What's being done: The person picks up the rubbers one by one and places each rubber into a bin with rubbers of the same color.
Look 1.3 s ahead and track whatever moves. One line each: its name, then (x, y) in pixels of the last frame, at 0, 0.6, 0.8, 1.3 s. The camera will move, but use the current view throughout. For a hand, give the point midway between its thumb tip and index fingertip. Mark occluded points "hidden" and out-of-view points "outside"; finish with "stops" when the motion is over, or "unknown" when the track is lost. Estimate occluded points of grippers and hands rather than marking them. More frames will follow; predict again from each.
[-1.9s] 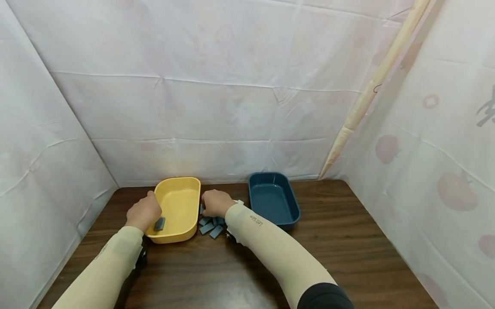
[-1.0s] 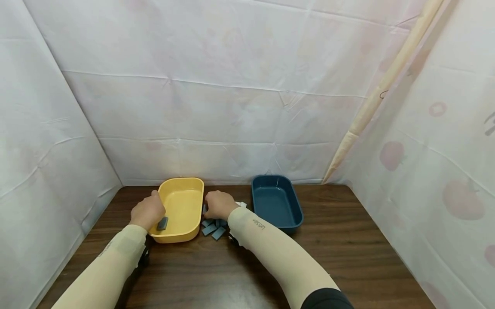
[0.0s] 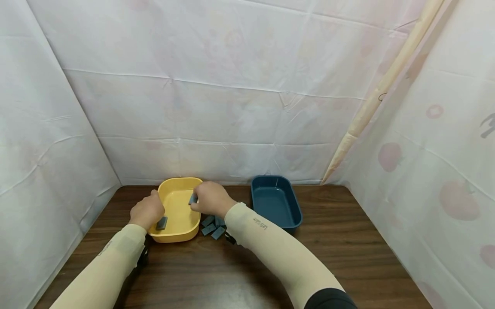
blue-grey eraser: (193, 199) (175, 219) (175, 223) (169, 223)
right hand: (193, 207) (176, 223) stops

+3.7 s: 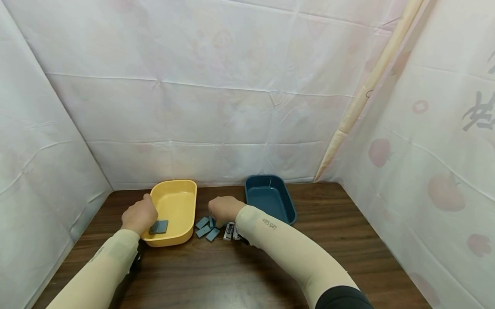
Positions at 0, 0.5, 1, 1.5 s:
blue-grey eraser: (216, 221) (210, 213) (184, 205) (173, 221)
right hand: (217, 221) (209, 212) (185, 211) (174, 224)

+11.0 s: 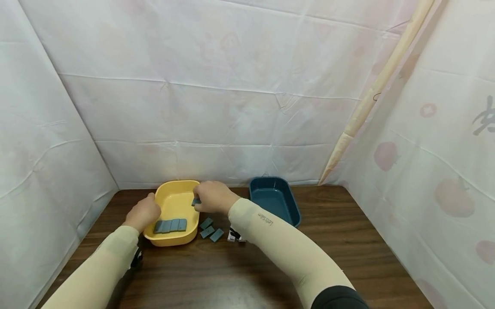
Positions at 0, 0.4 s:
blue-grey eraser: (196, 203) (180, 205)
right hand: (194, 206) (182, 208)

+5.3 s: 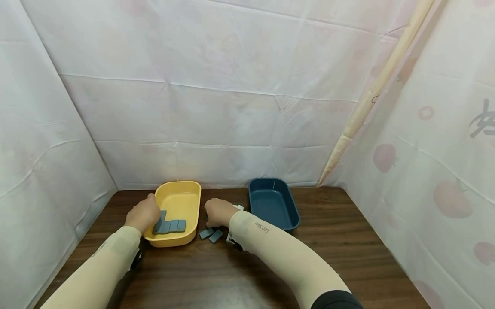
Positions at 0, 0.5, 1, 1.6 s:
blue-grey eraser: (208, 222) (208, 214) (200, 199) (178, 210)
right hand: (207, 223) (208, 218) (201, 205) (178, 215)

